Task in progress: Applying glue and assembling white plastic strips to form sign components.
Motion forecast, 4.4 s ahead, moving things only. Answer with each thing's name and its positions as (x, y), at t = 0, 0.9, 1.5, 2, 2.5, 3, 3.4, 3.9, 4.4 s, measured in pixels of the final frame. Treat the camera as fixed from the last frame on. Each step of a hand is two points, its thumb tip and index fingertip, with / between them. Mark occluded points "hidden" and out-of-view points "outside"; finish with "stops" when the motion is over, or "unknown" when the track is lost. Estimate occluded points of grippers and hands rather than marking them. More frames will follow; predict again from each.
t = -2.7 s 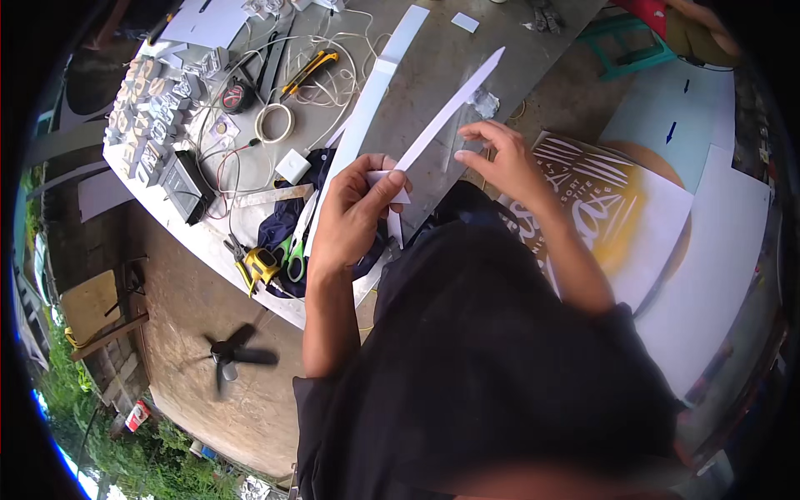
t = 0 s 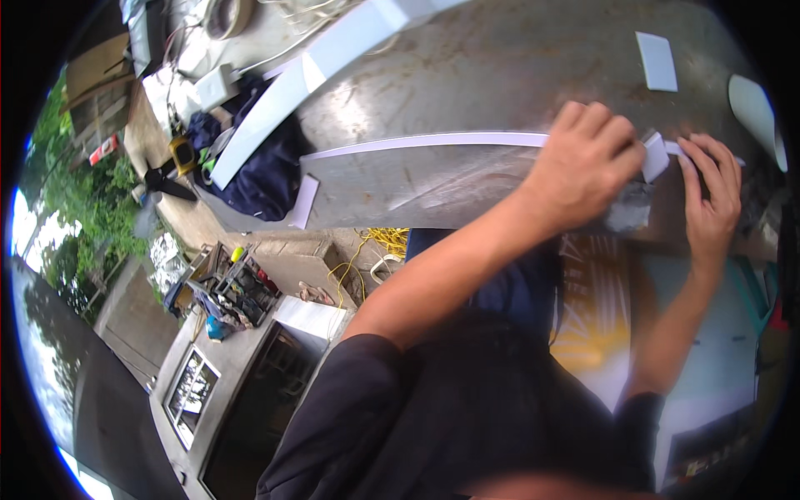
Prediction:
long white plastic strip with diamond-shaped end: (481, 137) (453, 162) (478, 163) (478, 163) (453, 162) (453, 163) (453, 162) (452, 161) (462, 164)
short pointed white plastic strip: (702, 154) (702, 151) (690, 137) (689, 155) (675, 157) (665, 157) stops
left hand: (625, 169)/(632, 154) (527, 166)/(533, 152) (269, 187)/(249, 191) (547, 191)/(549, 162) (571, 168)/(587, 140) (571, 169)/(588, 139) (575, 170)/(590, 141) (571, 166)/(587, 141) (592, 156)/(589, 133)
right hand: (690, 160)/(687, 141) (686, 157)/(684, 140) (674, 147)/(671, 128) (663, 161)/(663, 143) (644, 159)/(648, 150) (632, 159)/(636, 151) stops

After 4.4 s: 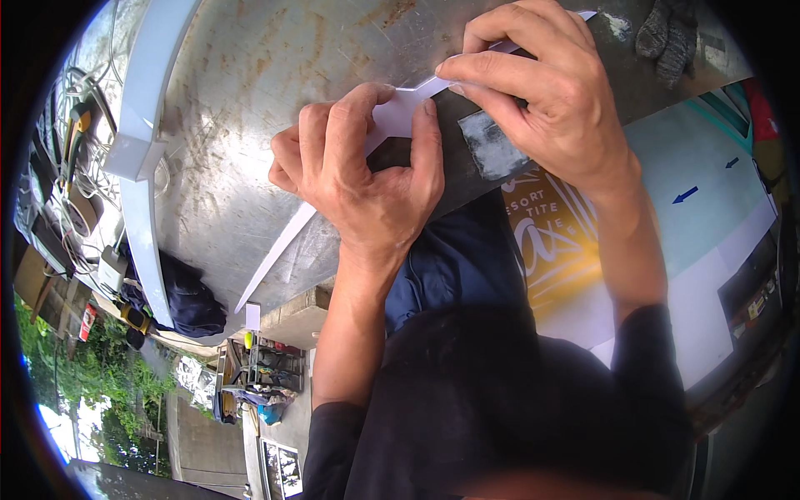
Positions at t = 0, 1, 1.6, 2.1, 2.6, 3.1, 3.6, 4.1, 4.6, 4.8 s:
long white plastic strip with diamond-shaped end: (321, 196) (322, 200) (325, 195) (327, 198) (323, 201) (317, 203) (312, 208) (313, 206) (306, 194) (304, 187)
left hand: (421, 107)/(390, 90) (414, 141)/(402, 126) (412, 141)/(405, 128) (413, 142)/(407, 129) (413, 142)/(404, 126) (409, 145)/(401, 129) (413, 142)/(401, 129) (417, 137)/(406, 127) (406, 159)/(401, 117) (410, 157)/(400, 106)
right hand: (463, 75)/(452, 61) (457, 75)/(449, 64) (463, 126)/(437, 99) (468, 134)/(438, 100) (472, 134)/(442, 90) (450, 147)/(445, 91) (440, 180)/(441, 97) (437, 185)/(432, 96) (426, 158)/(428, 81) (422, 154)/(434, 70)

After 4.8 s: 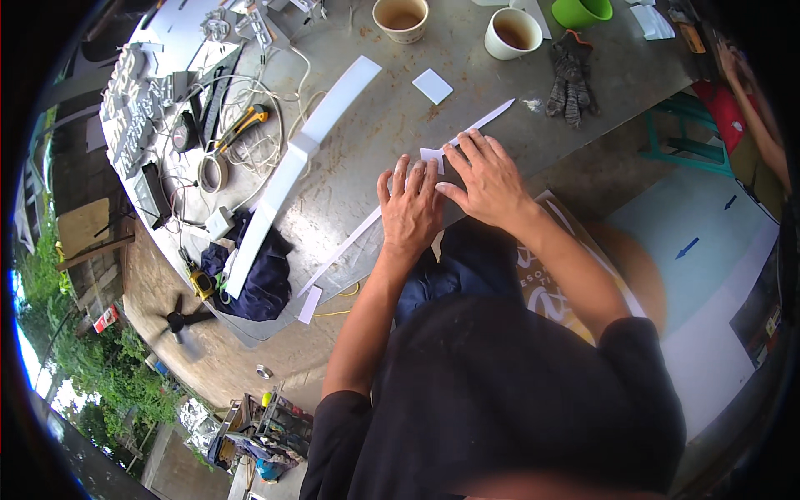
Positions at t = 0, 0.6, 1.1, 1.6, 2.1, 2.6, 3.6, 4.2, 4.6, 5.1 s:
long white plastic strip with diamond-shaped end: (372, 217) (374, 214) (376, 214) (372, 215) (368, 224) (393, 204) (379, 216) (364, 221) (359, 231) (368, 219)
left hand: (438, 192)/(433, 162) (456, 192)/(440, 155) (455, 192)/(438, 152) (440, 179)/(438, 147) (449, 183)/(443, 149) (449, 176)/(446, 148) (444, 169)/(451, 150) (421, 171)/(437, 152) (411, 183)/(421, 159) (426, 189)/(425, 154)
right hand: (442, 184)/(447, 144) (446, 176)/(453, 131) (445, 178)/(452, 135) (445, 172)/(452, 133) (290, 418)/(237, 375) (182, 473)/(167, 448) (463, 165)/(463, 136) (453, 164)/(456, 141) (446, 171)/(446, 144) (448, 175)/(442, 146)

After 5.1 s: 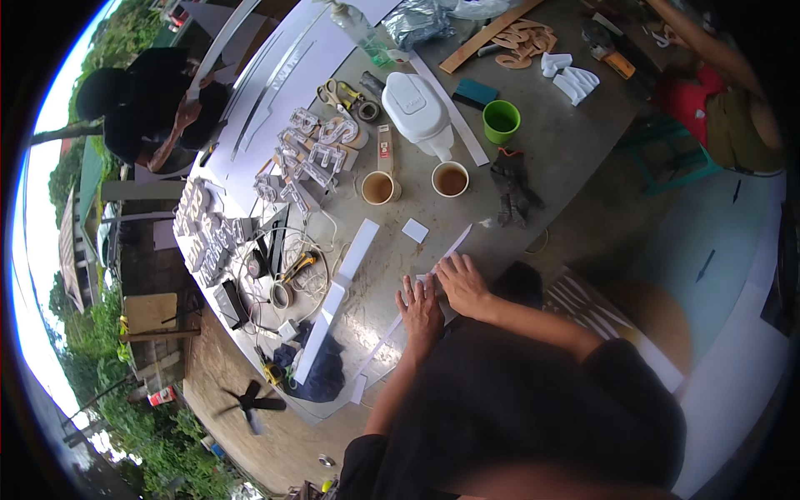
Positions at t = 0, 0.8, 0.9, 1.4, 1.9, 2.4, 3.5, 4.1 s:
long white plastic strip with diamond-shaped end: (394, 325) (399, 326) (399, 324) (399, 325) (398, 324) (395, 327) (387, 330) (352, 380)
white glue bottle with long thin nozzle: hidden (398, 57) (398, 57) (398, 57) (415, 52) (410, 58) (518, 291) (502, 286)
left hand: (433, 299)/(428, 274) (456, 298)/(439, 275) (456, 298)/(439, 275) (453, 304)/(435, 278) (455, 309)/(437, 282) (454, 307)/(435, 282) (442, 296)/(426, 276) (457, 492)/(464, 470)
right hand: (445, 287)/(438, 265) (457, 287)/(448, 264) (456, 287)/(447, 264) (438, 64)/(441, 56) (415, 62)/(410, 40) (412, 53)/(414, 41) (534, 289)/(522, 278) (512, 285)/(505, 277)

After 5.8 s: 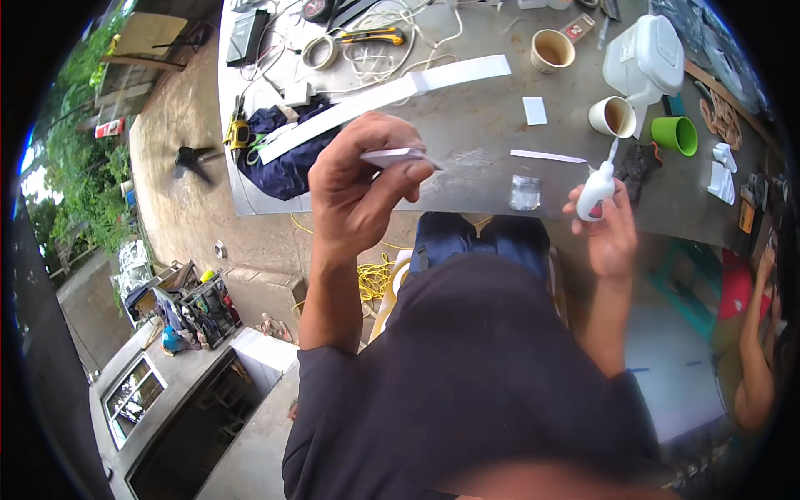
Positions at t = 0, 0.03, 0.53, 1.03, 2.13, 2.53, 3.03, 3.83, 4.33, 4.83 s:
long white plastic strip with diamond-shaped end: (398, 157) (381, 167) (259, 237) (330, 290) (254, 305) (249, 304) (248, 313) (252, 304) (253, 305) (270, 282)
white glue bottle with long thin nozzle: (596, 194) (596, 195) (561, 180) (494, 149) (419, 299) (382, 337) (324, 376) (294, 379) (306, 359) (369, 252)
left hand: (424, 165)/(415, 141) (409, 177)/(398, 150) (268, 233)/(268, 222) (332, 286)/(335, 283) (261, 314)/(255, 301) (257, 305)/(250, 295) (254, 313)/(250, 306) (264, 304)/(252, 299) (265, 304)/(253, 299) (279, 281)/(275, 275)
right hand: (608, 199)/(596, 176) (608, 200)/(595, 176) (571, 183)/(560, 162) (498, 147)/(489, 137) (404, 337)/(437, 261) (369, 366)/(399, 296) (324, 392)/(329, 352) (297, 390)/(289, 360) (307, 383)/(310, 329) (366, 271)/(366, 224)

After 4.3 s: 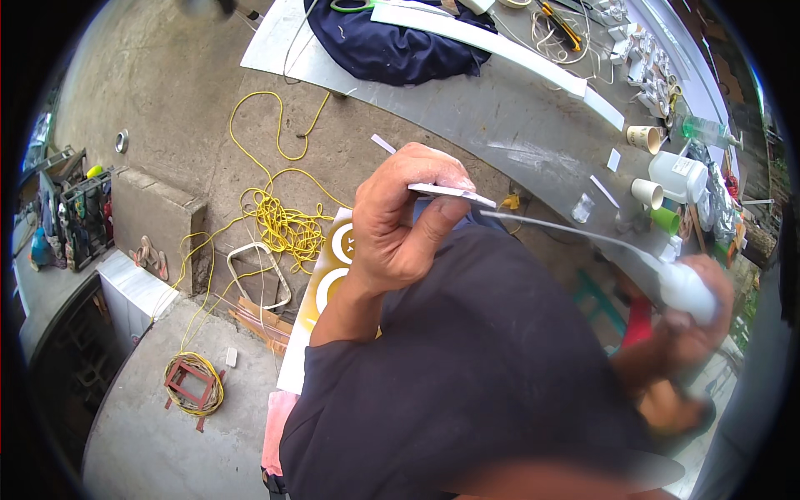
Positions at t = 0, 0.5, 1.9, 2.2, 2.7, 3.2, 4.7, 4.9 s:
long white plastic strip with diamond-shaped end: (450, 192) (441, 168) (433, 155) (416, 160) (407, 179) (424, 180) stops
white glue bottle with long thin nozzle: (686, 290) (613, 211) (566, 182) (592, 202) (624, 232) (664, 252) (677, 266) (681, 267)
left hand: (468, 202)/(458, 181) (451, 174)/(447, 162) (443, 158)/(441, 154) (425, 166)/(425, 151) (419, 189)/(411, 164) (442, 191)/(432, 168) stops
right hand: (664, 321)/(701, 264) (606, 225)/(612, 186) (553, 191)/(566, 164) (576, 216)/(594, 182) (606, 247)/(630, 210) (646, 267)/(674, 225) (656, 274)/(691, 234) (660, 272)/(695, 234)

